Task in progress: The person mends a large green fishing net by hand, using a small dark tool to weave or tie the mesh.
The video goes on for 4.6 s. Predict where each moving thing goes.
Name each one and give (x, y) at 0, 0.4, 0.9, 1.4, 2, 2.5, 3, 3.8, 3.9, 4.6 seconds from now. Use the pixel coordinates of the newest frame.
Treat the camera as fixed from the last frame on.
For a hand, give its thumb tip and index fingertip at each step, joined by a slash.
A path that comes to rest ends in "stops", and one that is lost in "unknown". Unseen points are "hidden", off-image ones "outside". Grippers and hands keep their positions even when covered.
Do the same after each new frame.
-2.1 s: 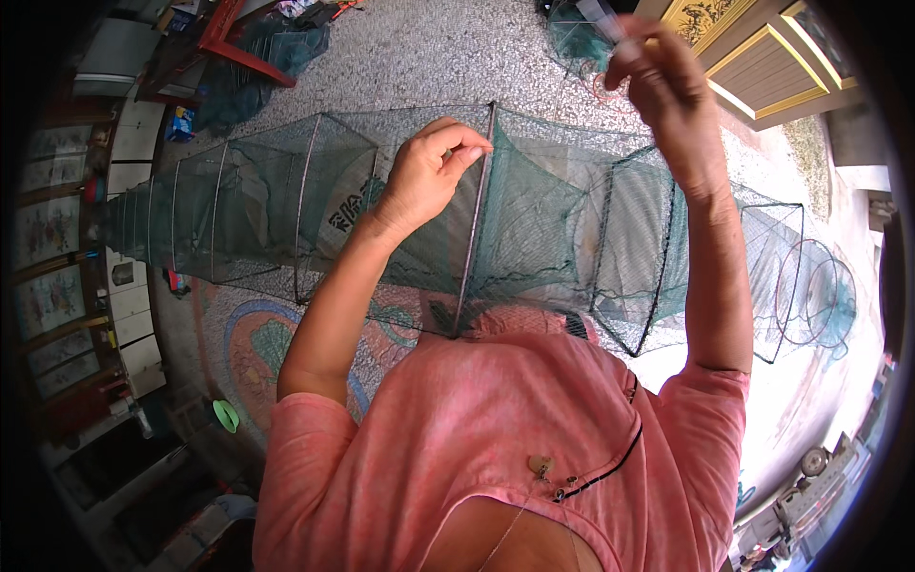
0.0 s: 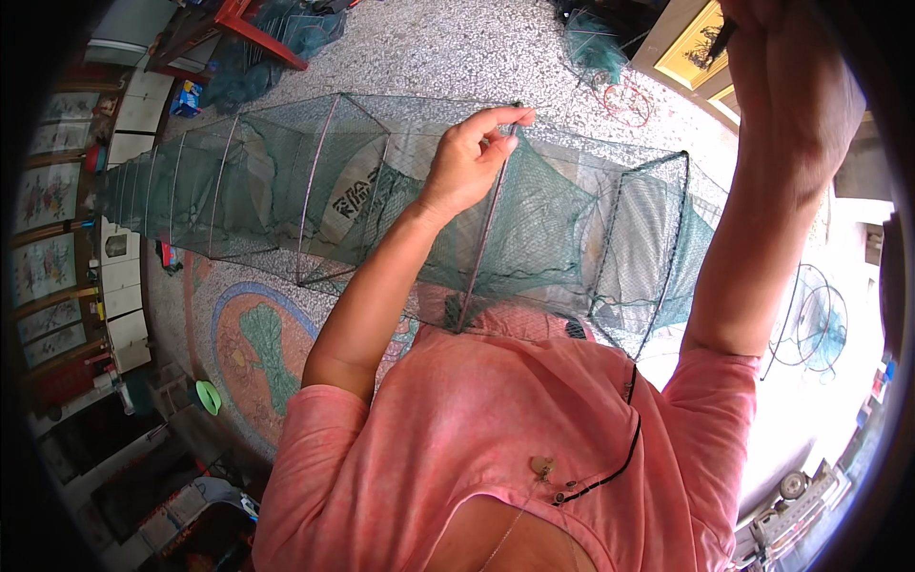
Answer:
small dark netting needle: (723, 34) (604, 97) (538, 139) (517, 140) (520, 61) (651, 88) (540, 155) hidden hidden hidden
left hand: (513, 142)/(529, 114) (488, 151)/(499, 149) (487, 154)/(497, 155) (493, 160)/(499, 160) (506, 165)/(495, 125) (502, 159)/(512, 149) (491, 171)/(501, 171) (486, 175)/(489, 170) (485, 178)/(485, 169) (501, 172)/(511, 155)

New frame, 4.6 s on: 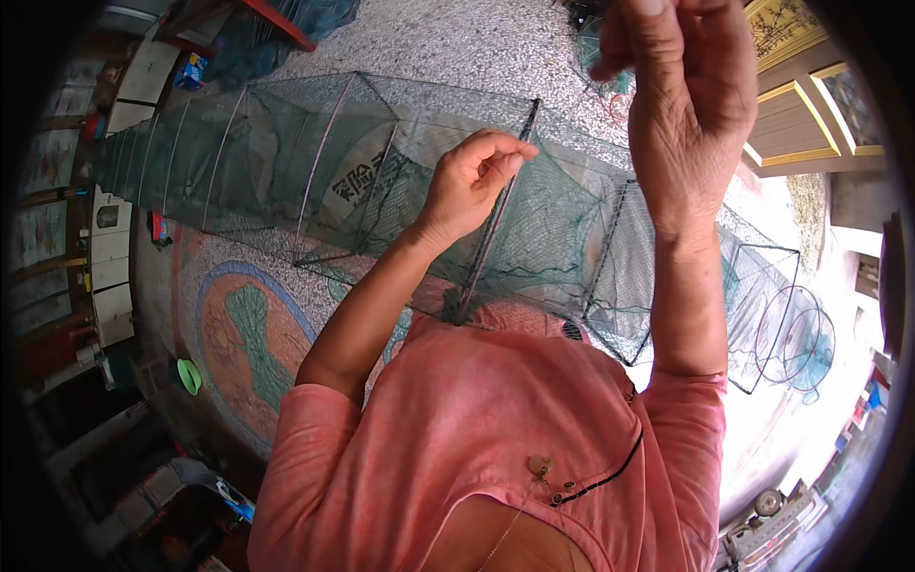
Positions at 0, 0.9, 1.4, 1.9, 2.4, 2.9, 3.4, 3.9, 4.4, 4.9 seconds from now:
small dark netting needle: hidden (553, 165) (434, 132) (611, 19) (554, 177) (544, 172) (549, 122) (553, 26) (554, 186) (540, 177)
left hand: (519, 166)/(531, 149) (503, 176)/(512, 182) (491, 184)/(496, 173) (526, 182)/(539, 142) (504, 191)/(515, 191) (501, 188)/(509, 192) (500, 190)/(498, 179) (515, 194)/(527, 154) (499, 195)/(508, 198) (495, 198)/(505, 196)
right hand: (621, 5)/(629, 6) (546, 162)/(549, 149) (451, 137)/(457, 123) (613, 44)/(617, 43) (572, 181)/(568, 180) (544, 174)/(544, 165) (464, 128)/(466, 110) (538, 38)/(536, 45) (570, 191)/(567, 191) (539, 182)/(536, 161)

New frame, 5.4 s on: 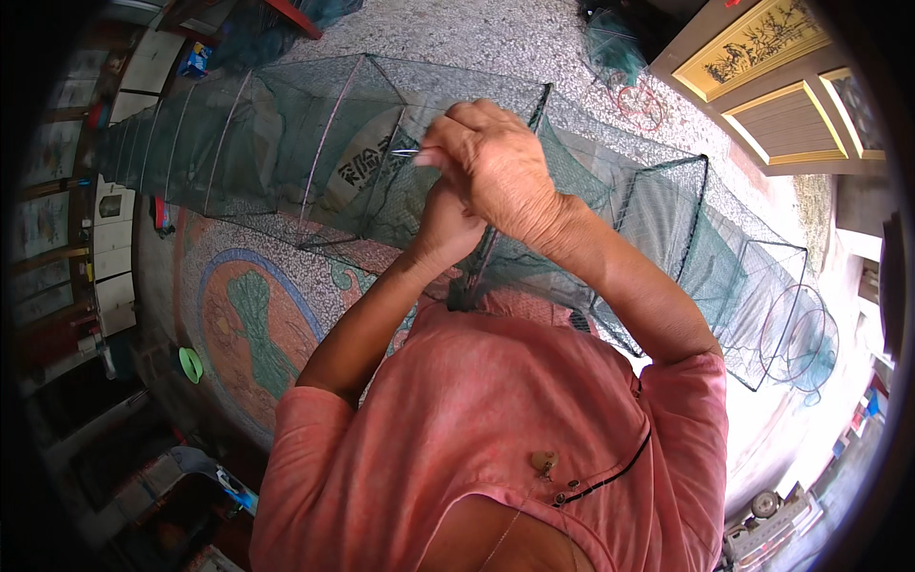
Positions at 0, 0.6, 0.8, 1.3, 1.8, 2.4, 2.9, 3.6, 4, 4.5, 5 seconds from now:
small dark netting needle: (415, 152) (593, 158) (606, 172) (576, 178) (548, 185) (503, 167) hidden hidden (557, 198) (553, 194) hidden
left hand: (502, 188)/(495, 154) (516, 167)/(530, 156) (514, 165)/(524, 164) (509, 189)/(520, 190) (496, 198)/(509, 199) (492, 195)/(501, 190) (505, 196)/(492, 152) (495, 206)/(507, 208) (494, 206)/(502, 210) (505, 207)/(510, 209) (501, 203)/(501, 201)
right hand: (432, 165)/(434, 145) (614, 160)/(613, 154) (618, 176)/(608, 179) (622, 164)/(621, 157) (573, 195)/(564, 189) (507, 178)/(508, 168) (436, 84)/(440, 84) (586, 156)/(582, 152) (572, 205)/(568, 203) (552, 193)/(559, 180) (486, 173)/(486, 159)

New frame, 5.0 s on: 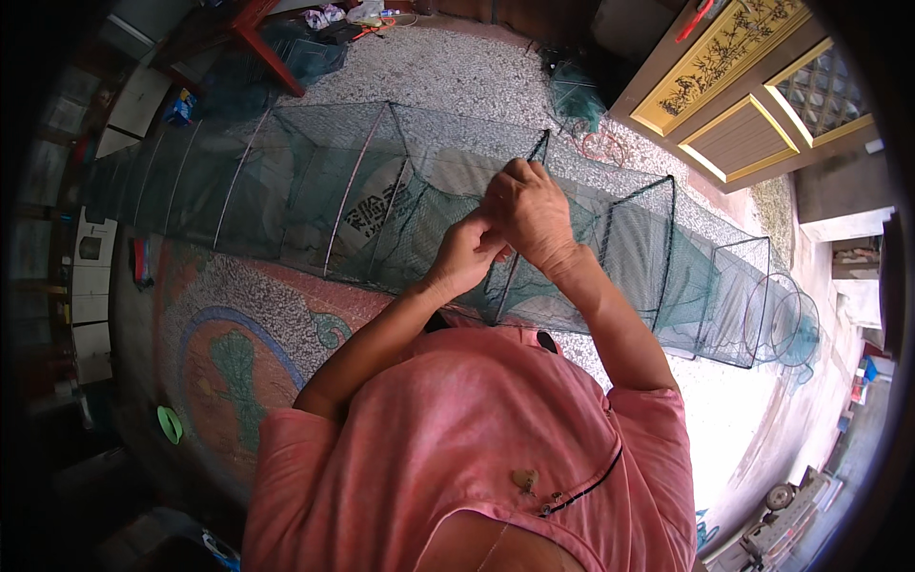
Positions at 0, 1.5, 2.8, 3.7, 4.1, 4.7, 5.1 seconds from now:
small dark netting needle: hidden (547, 230) (645, 228) (544, 240) (567, 228) (645, 189) (559, 233)
left hand: (508, 237)/(508, 235) (505, 244)/(514, 246) (524, 247)/(536, 238) (501, 262)/(509, 264) (496, 261)/(504, 257) (520, 262)/(524, 207) (501, 259)/(511, 259)
right hand: (496, 210)/(496, 197) (553, 233)/(550, 223) (665, 182)/(666, 179) (550, 242)/(548, 234) (513, 247)/(515, 235) (630, 213)/(632, 190) (578, 241)/(575, 238)

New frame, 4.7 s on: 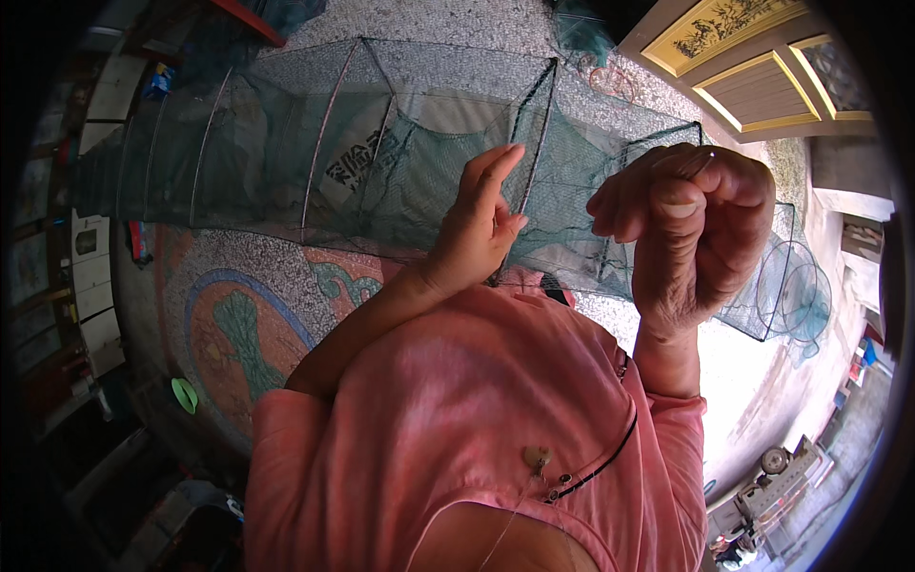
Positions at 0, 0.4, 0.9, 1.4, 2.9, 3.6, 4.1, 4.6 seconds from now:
small dark netting needle: (701, 166) (570, 186) (543, 203) hidden (548, 216) (631, 274) (799, 448) (571, 225)
left hand: (524, 216)/(527, 154) (501, 215)/(512, 215) (498, 223)/(504, 228) (500, 226)/(504, 220) (488, 235)/(501, 237) (504, 223)/(508, 218) (521, 225)/(529, 185) (499, 242)/(506, 242)
right hand: (678, 199)/(680, 163) (592, 196)/(589, 193) (558, 206)/(553, 202) (504, 194)/(505, 186) (565, 223)/(562, 223) (497, 186)/(501, 181) unknown

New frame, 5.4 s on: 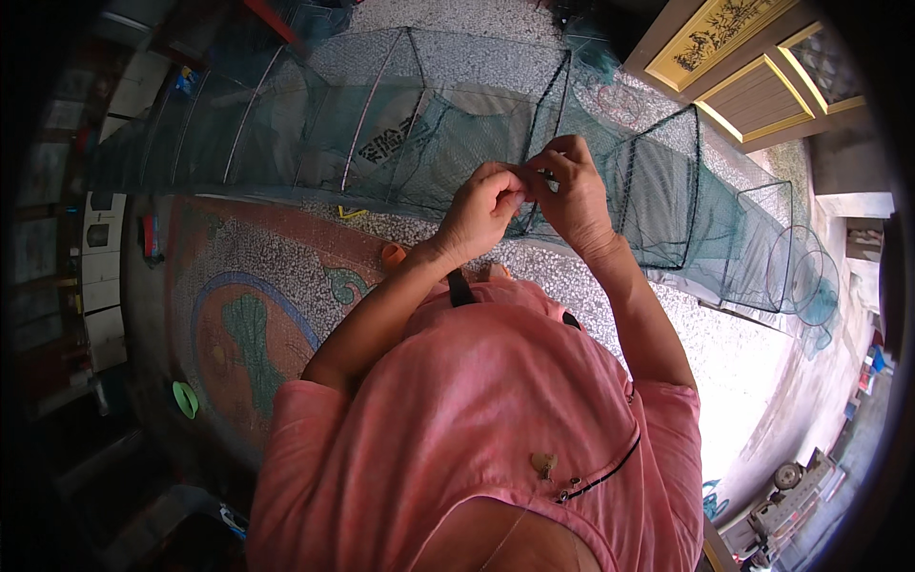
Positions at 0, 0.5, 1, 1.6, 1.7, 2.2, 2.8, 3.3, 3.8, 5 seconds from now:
small dark netting needle: (540, 173) (595, 180) (696, 201) (574, 200) (570, 198) (607, 188) (711, 166) (608, 150) (559, 204) (647, 145)
left hand: (520, 195)/(524, 193) (524, 194)/(526, 166) (531, 191)/(539, 194) (515, 203)/(522, 206) (517, 201)/(523, 204) (509, 208)/(517, 200) (539, 201)/(552, 187) (527, 211)/(533, 210) (516, 219)/(520, 220) (537, 215)/(546, 206)
right hand: (531, 175)/(533, 163) (476, 124)/(494, 115) (726, 143)/(715, 127) (577, 198)/(573, 198) (572, 197)/(569, 195) (524, 186)/(522, 173) (743, 165)/(738, 139) (615, 168)/(617, 166) (577, 209)/(573, 212) (645, 181)/(659, 164)

